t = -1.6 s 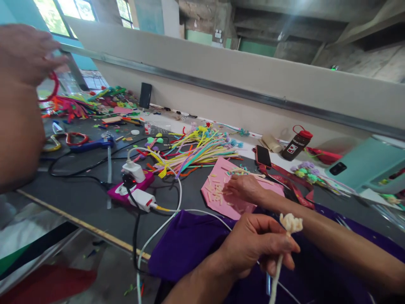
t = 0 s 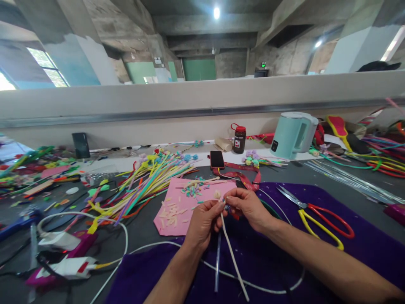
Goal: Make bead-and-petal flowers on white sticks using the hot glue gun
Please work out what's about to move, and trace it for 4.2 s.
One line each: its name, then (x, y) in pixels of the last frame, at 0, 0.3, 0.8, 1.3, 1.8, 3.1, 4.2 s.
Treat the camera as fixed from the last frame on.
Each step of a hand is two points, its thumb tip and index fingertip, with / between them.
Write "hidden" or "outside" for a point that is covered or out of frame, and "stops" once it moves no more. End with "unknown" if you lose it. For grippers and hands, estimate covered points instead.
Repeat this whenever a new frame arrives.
white stick with cream flower head: (230, 247) (226, 249) (224, 252) (222, 253) (220, 253) (215, 244) (205, 246)
blue hot glue gun: (223, 215) (223, 215) (223, 215) (223, 215) (223, 215) (223, 215) (240, 198)
left hand: (224, 203)/(225, 211) (221, 204)/(221, 213) (223, 207)/(223, 215) (223, 208)/(223, 215) (220, 204)/(220, 216) (213, 204)/(212, 205) (199, 202)/(203, 199)
right hand: (227, 199)/(226, 200) (226, 205)/(227, 210) (229, 207)/(230, 210) (232, 209)/(230, 212) (229, 201)/(225, 205) (236, 236)/(238, 220) (241, 217)/(228, 219)

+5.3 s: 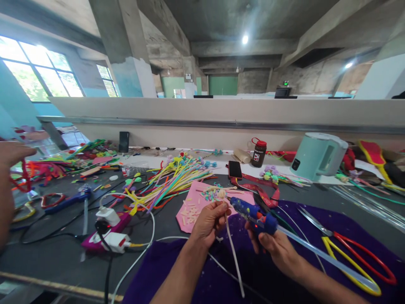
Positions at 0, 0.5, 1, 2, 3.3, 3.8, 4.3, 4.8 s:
white stick with cream flower head: (231, 242) (231, 242) (230, 243) (230, 244) (235, 250) (220, 253) (213, 263) (212, 266)
blue hot glue gun: (256, 216) (255, 217) (255, 217) (255, 218) (239, 218) stops
left hand: (229, 205)/(226, 209) (229, 205)/(227, 210) (229, 205)/(227, 211) (228, 205)/(227, 210) (235, 211)/(233, 215) (240, 220)/(237, 227) (239, 228)/(241, 233) (240, 230)/(241, 234)
right hand: (260, 234)/(256, 253) (258, 232)/(250, 241) (256, 233)/(251, 242) (256, 234)/(253, 246) (238, 219)/(237, 220) (257, 205)/(254, 207) (252, 217)/(249, 219) (250, 223)/(247, 224)

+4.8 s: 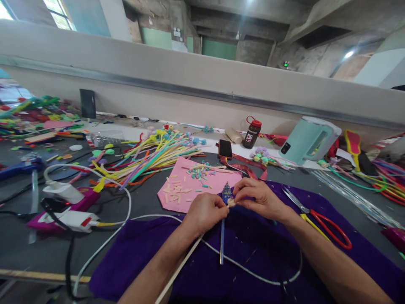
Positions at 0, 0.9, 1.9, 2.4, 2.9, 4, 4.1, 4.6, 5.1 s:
white stick with cream flower head: (194, 247) (196, 248) (196, 248) (198, 234) (211, 223) (220, 226) stops
left hand: (226, 210)/(226, 214) (227, 210)/(226, 214) (228, 211)/(228, 216) (229, 196)/(228, 202) (215, 186)/(217, 183) (215, 185)/(218, 188) (215, 185)/(218, 188) (213, 185)/(219, 189) (220, 190)/(224, 184)
right hand: (238, 204)/(235, 204) (237, 202)/(234, 206) (239, 203)/(236, 206) (244, 188)/(241, 190) (211, 194)/(208, 205) (214, 199)/(208, 207) (214, 199)/(208, 207) (213, 200)/(208, 207) (217, 195)/(215, 207)

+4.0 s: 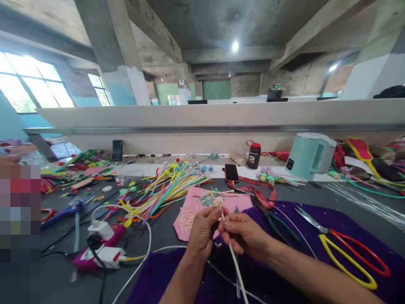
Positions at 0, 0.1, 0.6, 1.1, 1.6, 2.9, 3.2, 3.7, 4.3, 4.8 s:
white stick with cream flower head: (232, 249) (231, 249) (230, 249) (231, 247) (233, 247) (230, 250) (229, 251) (227, 253) (223, 253) (222, 253)
left hand: (223, 209)/(226, 212) (223, 209)/(227, 212) (222, 209)/(228, 213) (228, 214)/(232, 208) (222, 209)/(227, 209) (226, 214)/(227, 217) (228, 216)/(229, 216) (227, 216)/(228, 216) (225, 214)/(226, 219) (225, 216)/(226, 221)
right hand: (224, 223)/(219, 231) (224, 223)/(220, 231) (223, 223)/(220, 232) (226, 219)/(226, 231) (226, 220)/(222, 228) (232, 213)/(233, 212) (231, 215)/(231, 216) (231, 213)/(233, 219) stops

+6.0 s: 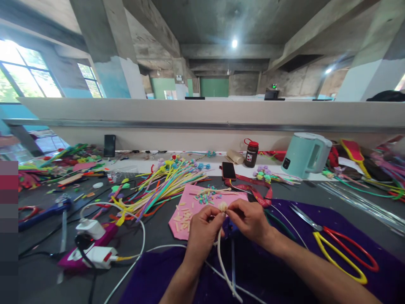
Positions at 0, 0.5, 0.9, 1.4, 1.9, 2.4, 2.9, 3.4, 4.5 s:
white stick with cream flower head: (220, 253) (220, 252) (214, 246) (220, 249) (222, 250) stops
left hand: (226, 213)/(224, 220) (226, 214)/(226, 224) (219, 210)/(223, 213) (221, 212)/(225, 210) (224, 215)/(224, 211) (217, 208)/(219, 208) (219, 211)/(219, 214) (225, 215)/(226, 223) (219, 212)/(220, 214)
right hand: (230, 211)/(228, 214) (231, 212)/(230, 217) (229, 220)/(230, 227) (220, 223)/(222, 232) (223, 219)/(224, 227) (216, 224)/(221, 232) (220, 224)/(222, 227) (230, 209)/(228, 211) (227, 212)/(226, 220)

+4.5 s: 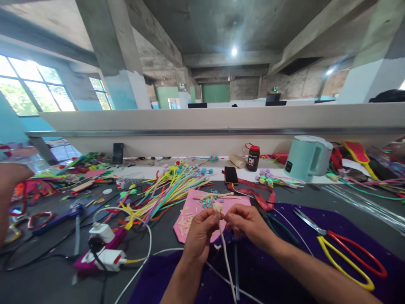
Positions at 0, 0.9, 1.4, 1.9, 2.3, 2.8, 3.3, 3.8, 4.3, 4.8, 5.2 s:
white stick with cream flower head: (225, 252) (231, 248) (231, 250) (229, 250) (234, 247) (233, 249) (224, 249) (191, 245) (191, 245) (194, 248) (203, 250)
left hand: (221, 216)/(222, 217) (219, 213)/(224, 209) (219, 215)/(222, 216) (220, 215)/(220, 216) (225, 219)/(228, 209) (221, 214)/(223, 212) (212, 211)/(212, 211) (188, 202)/(188, 203) (191, 206)/(193, 207) (196, 206)/(198, 207) (205, 208)/(208, 210)
right hand: (228, 215)/(227, 223) (223, 223)/(224, 231) (221, 225)/(223, 232) (220, 225)/(221, 233) (226, 215)/(225, 228) (224, 221)/(222, 231) (217, 242)/(218, 250) outside (207, 220)/(204, 221) (203, 220)/(202, 222) (212, 212)/(213, 213)

